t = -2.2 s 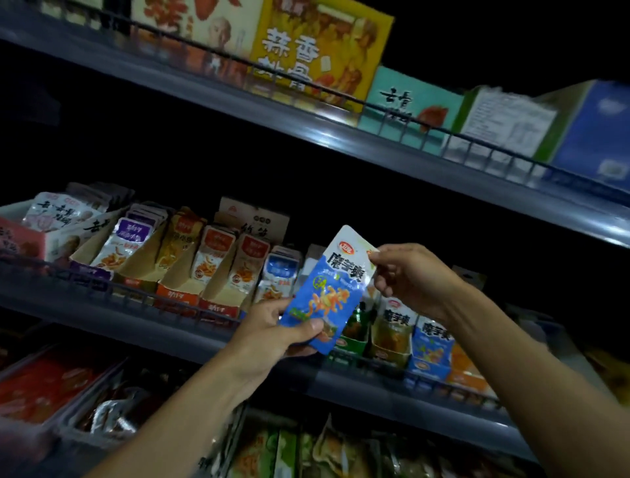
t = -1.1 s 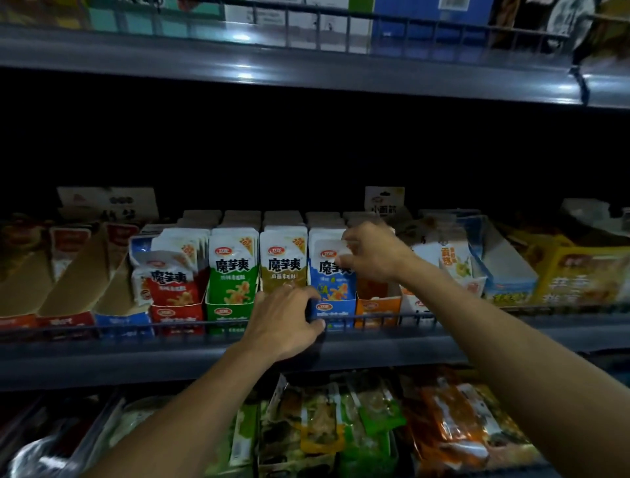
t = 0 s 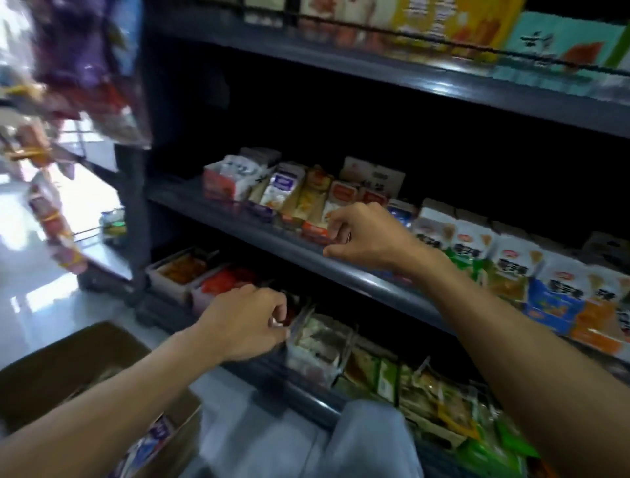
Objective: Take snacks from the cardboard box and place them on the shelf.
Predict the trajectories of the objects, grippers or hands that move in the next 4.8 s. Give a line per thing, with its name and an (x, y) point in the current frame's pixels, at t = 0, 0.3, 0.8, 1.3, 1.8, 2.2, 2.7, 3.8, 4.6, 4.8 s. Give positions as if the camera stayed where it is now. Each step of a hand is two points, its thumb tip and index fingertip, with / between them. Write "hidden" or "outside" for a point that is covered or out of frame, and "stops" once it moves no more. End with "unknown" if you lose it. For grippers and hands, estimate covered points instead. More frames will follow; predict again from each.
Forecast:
green konjac snack packet: hidden (47, 437) (47, 437) (47, 437) (47, 437) (47, 437) (47, 437) (113, 310) (318, 245) (359, 279)
white and blue fish snack packet: hidden hidden (70, 420) (70, 420) (70, 420) (71, 429) (70, 422) (116, 337) (271, 278) (290, 258)
bunch of yellow konjac snack packets: hidden hidden (131, 407) (131, 407) (98, 438) (90, 439) (79, 433) (140, 382) (264, 294) (282, 279)
left hand: (291, 327)/(282, 323) (166, 367)/(157, 370) (73, 454)/(54, 436) (41, 434)/outside (35, 440)/outside (30, 445)/outside (32, 445)/outside (128, 335)/(126, 329) (279, 282)/(270, 268) (304, 263)/(296, 251)
right hand: (322, 249)/(332, 242) (193, 286)/(204, 275) (108, 379)/(116, 368) (92, 419)/(119, 394) (69, 452)/(105, 415) (78, 458)/(87, 440) (69, 444)/(77, 433) (143, 329)/(136, 321) (327, 253)/(325, 234) (367, 278)/(360, 259)

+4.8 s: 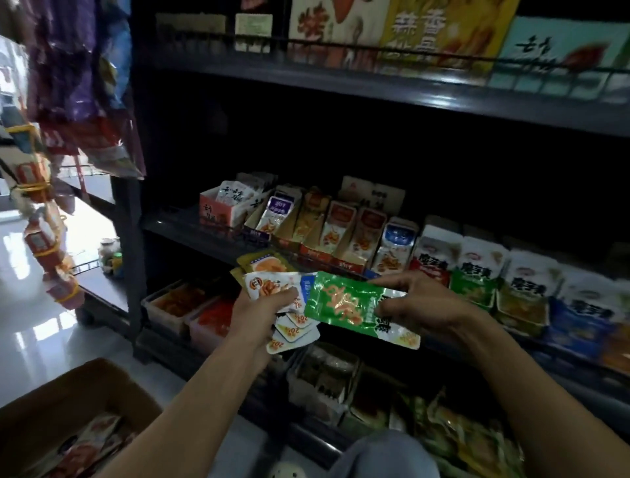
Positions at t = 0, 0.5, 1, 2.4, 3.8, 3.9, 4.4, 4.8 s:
green konjac snack packet: (360, 309) (453, 299) (515, 265) (478, 272) stops
white and blue fish snack packet: (279, 291) (390, 287) (430, 294) (377, 247) (391, 249) stops
bunch of yellow konjac snack packets: (280, 309) (379, 309) (396, 307) (352, 281) (337, 270) (337, 270) (320, 268) (344, 286)
left hand: (298, 292)/(290, 279) (407, 298)/(396, 286) (430, 296)/(415, 286) (357, 256)/(357, 253) (333, 252)/(331, 251) (333, 251)/(331, 252) (296, 244)/(310, 246) (342, 252)/(344, 250)
right hand: (368, 308)/(359, 286) (463, 314)/(467, 306) (532, 269)/(542, 249) (404, 236)/(411, 242) (402, 232)/(404, 226) (399, 216)/(403, 212) (331, 266)/(338, 266) (342, 282)/(343, 280)

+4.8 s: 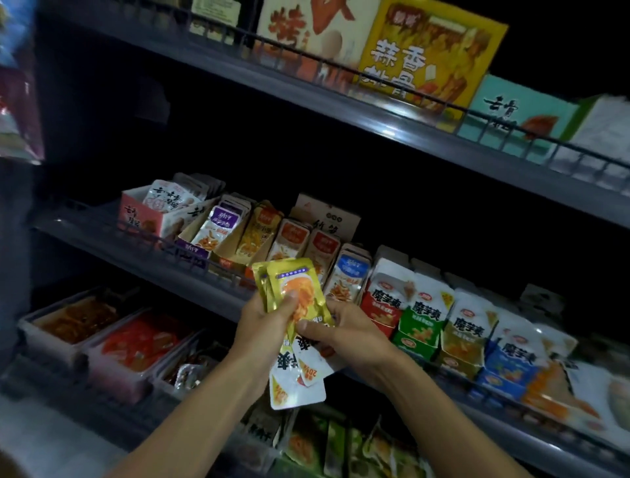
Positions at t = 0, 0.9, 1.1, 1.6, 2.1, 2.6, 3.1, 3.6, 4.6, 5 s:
bunch of yellow konjac snack packets: (295, 325) (463, 341) (481, 343) (542, 337) (485, 325) (471, 332) (480, 348) (480, 348) hidden hidden
left hand: (297, 288)/(300, 285) (448, 338)/(447, 325) (465, 340)/(462, 325) (477, 343)/(462, 331) (462, 371)/(451, 347) (461, 364)/(452, 343) (410, 364)/(397, 355) (168, 441)/(145, 443) outside outside
right hand: (295, 323)/(295, 320) (499, 325)/(492, 328) (502, 338)/(502, 329) (557, 339)/(566, 330) (490, 313)/(490, 281) (467, 318)/(471, 291) (408, 289)/(413, 269) (183, 334)/(195, 314) outside outside

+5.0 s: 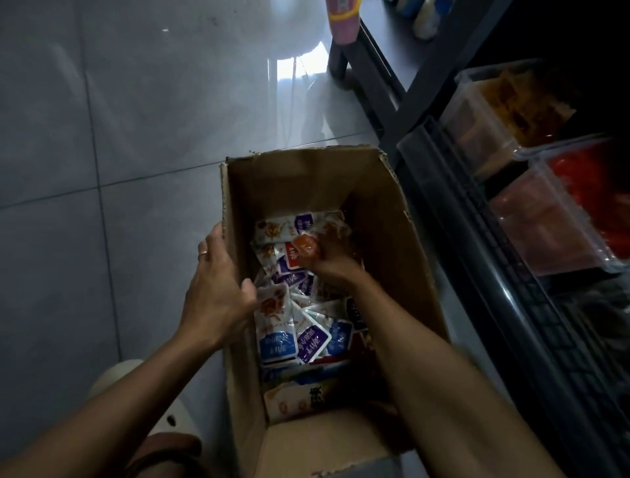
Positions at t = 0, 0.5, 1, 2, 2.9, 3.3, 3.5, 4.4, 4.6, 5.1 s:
bunch of white and orange fish snack packets: (310, 246) (295, 249) (280, 256) (331, 224) (553, 240) (613, 335) outside hidden hidden hidden
bunch of white and purple fish snack packets: (290, 227) (290, 227) (274, 233) (305, 243) (368, 198) (450, 309) (477, 366) hidden hidden hidden
bunch of white and red fish snack packets: hidden hidden hidden (310, 294) (358, 366) (372, 365) (399, 395) hidden hidden hidden
left hand: (251, 275)/(224, 218) (252, 273)/(232, 217) (251, 272)/(229, 216) (302, 281)/(231, 209) (459, 349)/(413, 275) (439, 244)/(442, 216) (531, 282)/(489, 218) unknown
right hand: (287, 261)/(310, 236) (290, 257)/(304, 222) (282, 269)/(306, 238) (325, 240)/(325, 233) (578, 222)/(564, 203) outside/(591, 400) unknown

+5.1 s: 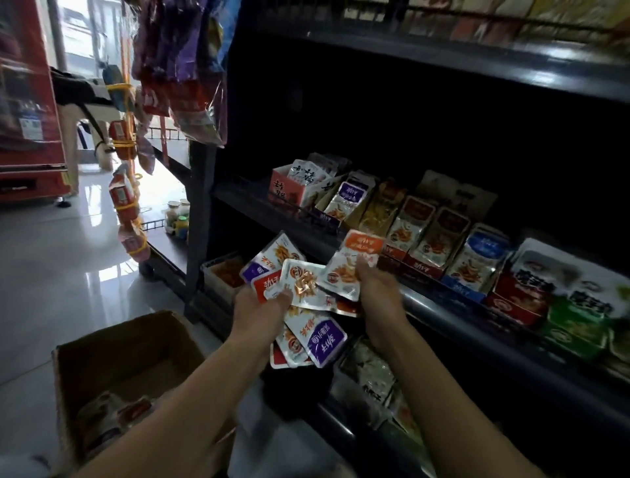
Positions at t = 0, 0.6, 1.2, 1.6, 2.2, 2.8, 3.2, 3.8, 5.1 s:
bunch of white and orange fish snack packets: (349, 264) (353, 288) (372, 276) (345, 277) (375, 269) (422, 210) (422, 209) (409, 220) (392, 203)
bunch of white and purple fish snack packets: (313, 330) (319, 259) (343, 317) (336, 312) (360, 305) (367, 255) (368, 241) (364, 233) (370, 224)
bunch of white and red fish snack packets: (281, 320) (330, 313) (309, 309) (304, 303) (325, 290) (345, 255) (347, 244) (343, 238) (335, 249)
left hand: (290, 292)/(290, 283) (340, 291)/(337, 277) (319, 282)/(316, 271) (311, 271)/(305, 262) (331, 257)/(330, 251) (352, 229)/(348, 225) (353, 217)/(349, 216) (349, 209)/(347, 206) (337, 217)/(341, 217)
right hand: (354, 263)/(340, 270) (365, 274)/(354, 270) (384, 263)/(390, 256) (357, 285)/(360, 279) (390, 259)/(393, 249) (439, 210)/(440, 205) (434, 203)/(439, 198) (411, 222)/(418, 207) (371, 230)/(376, 225)

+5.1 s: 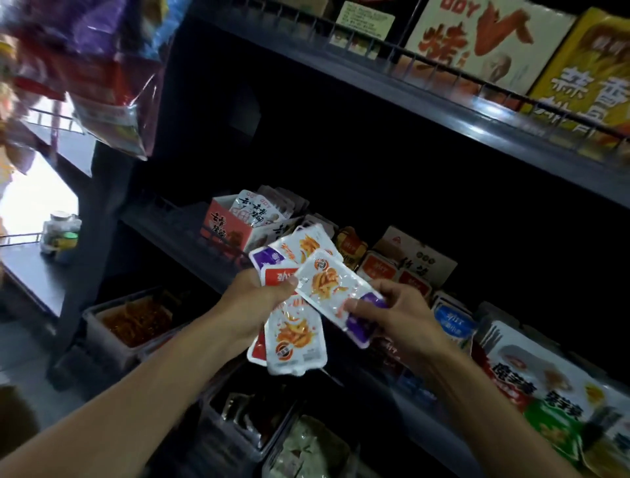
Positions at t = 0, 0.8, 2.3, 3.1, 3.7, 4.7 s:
bunch of white and purple fish snack packets: (340, 296) (341, 297) (343, 326) (361, 267) (307, 238) (297, 244)
bunch of white and red fish snack packets: (289, 323) (289, 338) (273, 349) (273, 328) (258, 304) (261, 305)
left hand: (297, 280)/(302, 281) (289, 295)/(293, 296) (296, 303)/(299, 311) (296, 288)/(295, 297) (283, 273)/(284, 270) (284, 270)/(284, 269)
right hand: (341, 306)/(347, 298) (343, 306)/(335, 303) (356, 334)/(364, 326) (362, 280)/(372, 271) (313, 240)/(318, 227) (295, 252)/(307, 222)

